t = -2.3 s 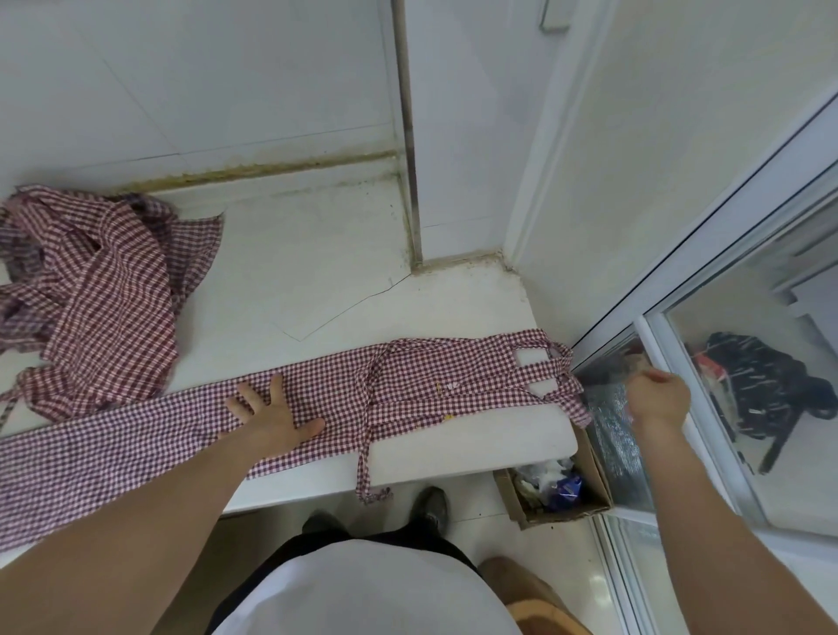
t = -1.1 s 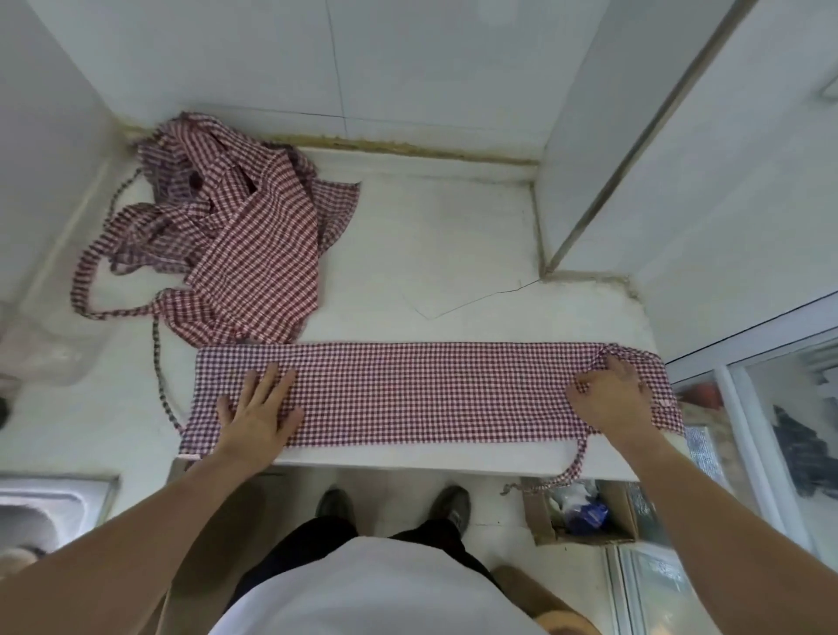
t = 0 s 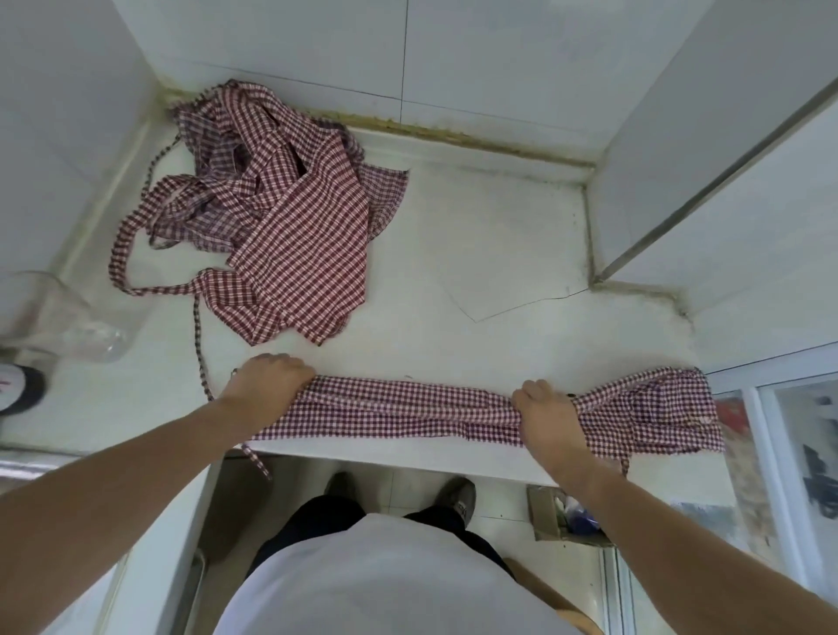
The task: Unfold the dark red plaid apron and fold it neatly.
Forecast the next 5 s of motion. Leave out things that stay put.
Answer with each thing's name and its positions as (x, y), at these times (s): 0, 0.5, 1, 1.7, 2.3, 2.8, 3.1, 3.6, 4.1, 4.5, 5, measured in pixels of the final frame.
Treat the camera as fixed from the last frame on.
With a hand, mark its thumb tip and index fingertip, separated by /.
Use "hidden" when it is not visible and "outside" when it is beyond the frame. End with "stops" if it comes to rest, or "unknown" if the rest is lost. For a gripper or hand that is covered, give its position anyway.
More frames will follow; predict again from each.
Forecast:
dark red plaid apron: (452, 410) (458, 416) (472, 414) (473, 396) (475, 401) (433, 391) (435, 391) (423, 395) (445, 390) (464, 394) (470, 390)
left hand: (293, 384)/(308, 379) (295, 442)/(291, 414) (290, 406)/(266, 363) (260, 403)/(255, 393) (410, 398)/(391, 362) (372, 389)/(345, 349) (369, 388)/(345, 352) (501, 404)/(486, 362) (523, 388)/(506, 344) (571, 412)/(557, 372) (555, 410)/(546, 371)
right hand: (537, 429)/(525, 415) (524, 444)/(522, 423) (559, 462)/(520, 429) (552, 435)/(547, 422) (526, 435)/(530, 429) (567, 431)/(563, 413) (576, 437)/(567, 435) (567, 436)/(575, 407) (630, 414)/(635, 417) (660, 423)/(668, 412) (765, 452)/(765, 442)

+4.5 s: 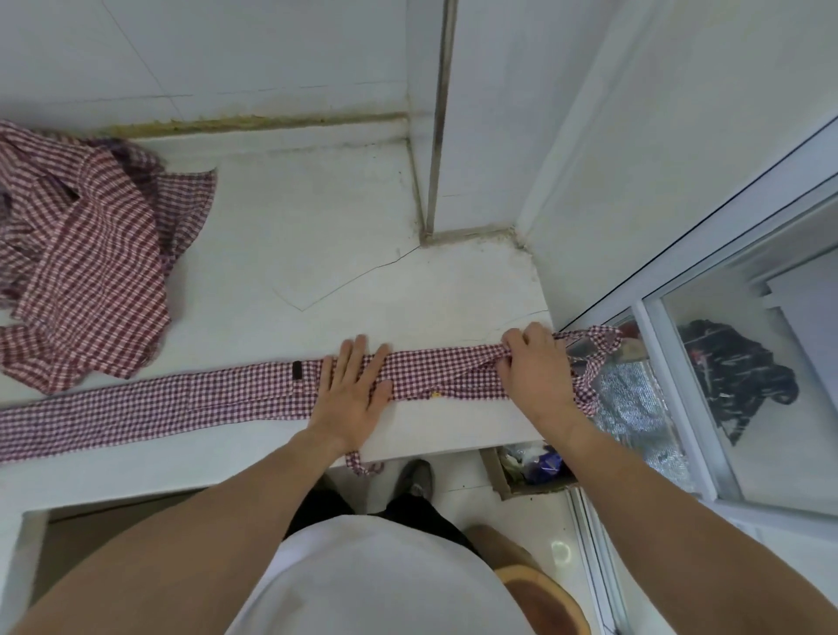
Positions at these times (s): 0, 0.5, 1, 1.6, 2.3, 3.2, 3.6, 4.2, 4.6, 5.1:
dark red plaid apron: (275, 390) (277, 385) (280, 385) (281, 387) (282, 385) (294, 389) (295, 389) (280, 395) (269, 394) (271, 392)
left hand: (389, 380)/(383, 341) (379, 382)/(378, 343) (382, 381)/(378, 342) (383, 382)/(379, 343) (385, 384)/(380, 342) (495, 421)/(493, 371) (504, 421)/(503, 372) (503, 365)/(500, 345) (477, 369)/(463, 364) (449, 380)/(445, 368)
right hand: (505, 366)/(511, 353) (606, 369)/(603, 360) (609, 358)/(603, 342) (620, 370)/(623, 363) (612, 393)/(597, 375) (622, 363)/(620, 343) (586, 350)/(579, 342) (464, 355)/(466, 338) (523, 361)/(520, 350) (487, 367)/(493, 349)

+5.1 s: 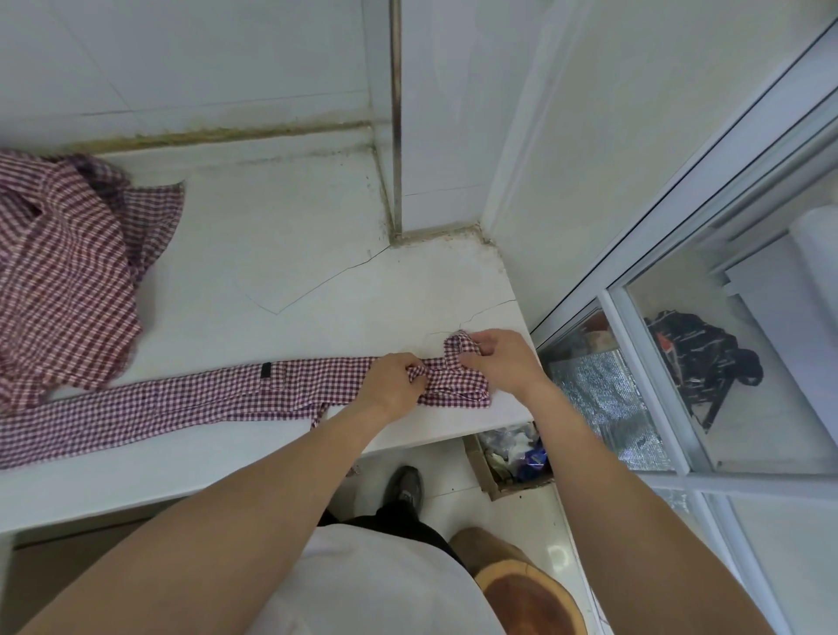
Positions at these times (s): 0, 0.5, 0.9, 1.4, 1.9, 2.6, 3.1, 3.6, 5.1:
dark red plaid apron: (246, 393) (246, 392) (241, 393) (244, 399) (250, 399) (249, 403) (224, 404) (203, 406) (203, 413)
left hand: (424, 371)/(420, 361) (420, 374)/(425, 369) (414, 360)/(417, 356) (424, 377)/(419, 368) (418, 379)/(410, 384) (405, 389)/(411, 381) (405, 383)/(416, 386) (380, 363)/(390, 372) (334, 364)/(326, 357)
right hand: (459, 355)/(465, 338) (455, 344)/(457, 323) (429, 389)/(431, 371) (447, 390)/(451, 375) (461, 395)/(467, 390) (464, 375)/(480, 364) (402, 354)/(422, 338) (414, 366)/(416, 358) (377, 348)/(381, 350)

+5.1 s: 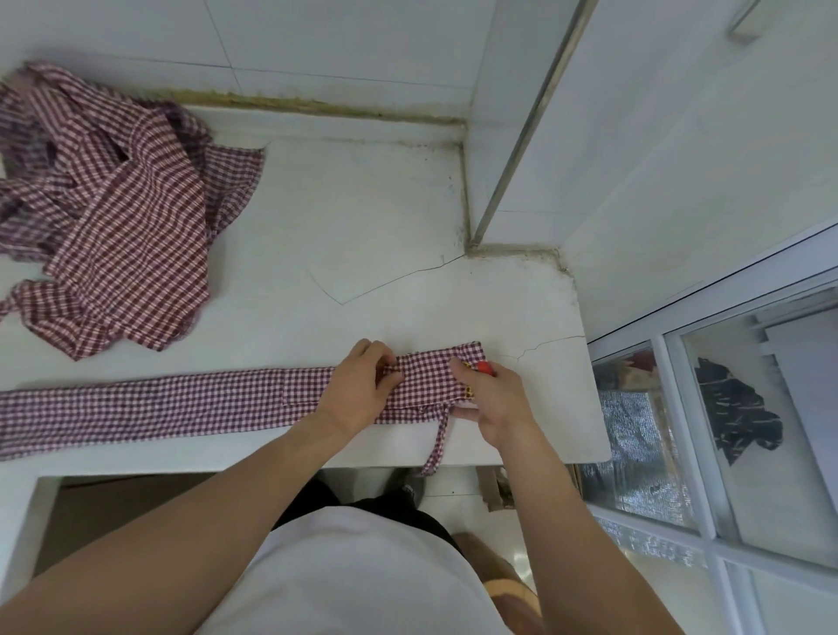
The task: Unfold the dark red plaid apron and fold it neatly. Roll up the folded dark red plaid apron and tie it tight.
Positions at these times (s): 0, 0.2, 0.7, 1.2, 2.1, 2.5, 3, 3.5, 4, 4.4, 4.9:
dark red plaid apron: (268, 398) (289, 404) (293, 388) (374, 378) (375, 378) (372, 388) (376, 347) (366, 323) (394, 286) (381, 305) (388, 328)
left hand: (399, 371)/(391, 361) (422, 375)/(417, 355) (425, 367)/(429, 366) (406, 343)/(393, 351) (406, 335)/(381, 338) (400, 376)/(398, 351) (399, 320)/(404, 306) (410, 266)/(406, 240) (408, 260)/(415, 260) (400, 292)/(410, 295) (396, 308)/(409, 315)
right hand: (448, 364)/(450, 366) (467, 357)/(468, 355) (429, 369)/(443, 338) (426, 391)/(435, 369) (376, 371)/(383, 376) (385, 373)/(414, 360) (373, 350)/(384, 340) (350, 347)/(362, 310) (383, 285)/(388, 267) (421, 275)/(417, 249) (447, 285)/(452, 236)

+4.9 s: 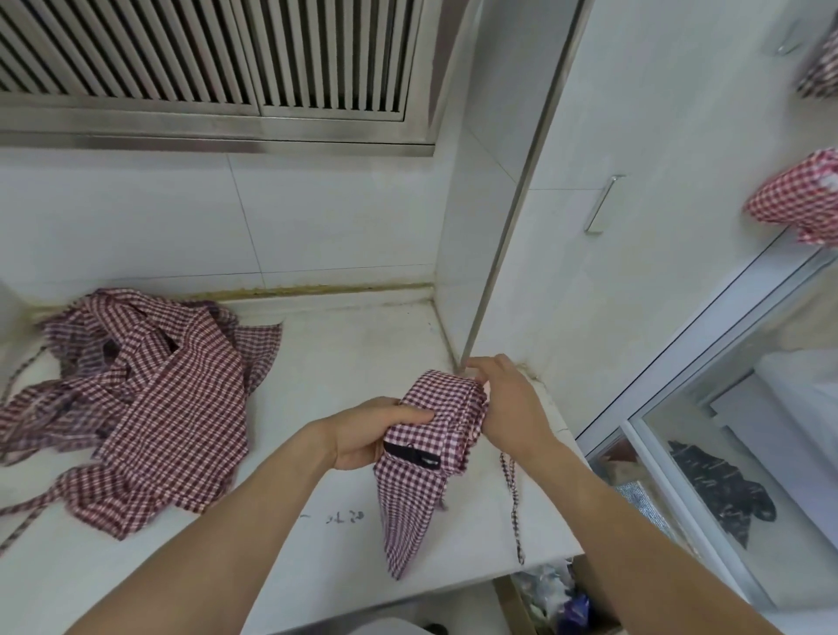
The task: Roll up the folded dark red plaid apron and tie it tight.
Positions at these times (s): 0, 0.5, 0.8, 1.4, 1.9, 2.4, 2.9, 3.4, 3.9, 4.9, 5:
dark red plaid apron: (429, 439) (422, 399) (411, 407) (419, 399) (439, 388) (417, 439) (378, 407) (369, 380) (369, 362) (374, 487) (382, 501)
left hand: (440, 418)/(443, 425) (430, 390)/(424, 367) (428, 410)/(420, 380) (431, 407)/(425, 381) (430, 436)/(425, 444) (416, 399)/(436, 427) (391, 422)/(404, 414) (373, 375)/(385, 373) (369, 350)/(395, 355) (336, 462)/(313, 482) (322, 466)/(302, 485)
right hand: (464, 398)/(459, 364) (421, 430)/(417, 404) (434, 426)/(432, 418) (417, 415)/(415, 393) (451, 375)/(464, 356) (439, 416)/(428, 395) (438, 397)/(435, 390) (433, 370)/(448, 361) (406, 348)/(399, 355) (369, 468)/(376, 477) (377, 485)/(386, 494)

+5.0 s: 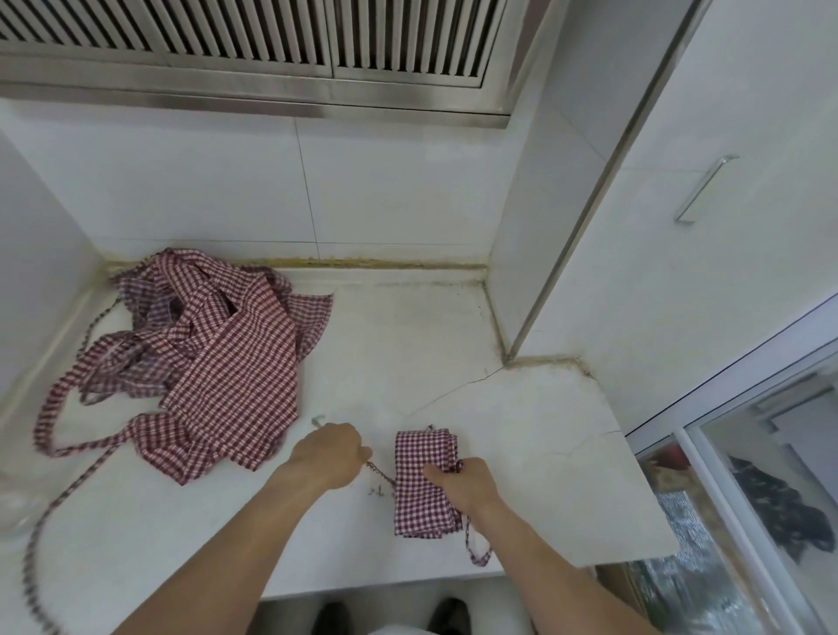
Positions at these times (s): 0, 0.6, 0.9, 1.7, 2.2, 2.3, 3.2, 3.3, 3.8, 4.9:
left hand: (369, 442)/(349, 457) (403, 404)/(382, 386) (410, 464)/(393, 494) (404, 481)/(382, 486) (404, 481)/(379, 479) (403, 480)/(379, 477) (412, 471)/(417, 466) (417, 467)/(423, 464) (419, 458)/(409, 471) (409, 476)/(414, 470)
right hand: (420, 467)/(428, 476) (416, 479)/(428, 481) (416, 477)/(433, 482) (598, 373)/(612, 380) (450, 454)/(447, 479) (460, 441)/(453, 463) (422, 471)/(416, 483) (420, 476)/(420, 489) (414, 476)/(418, 496) (418, 470)/(426, 487)

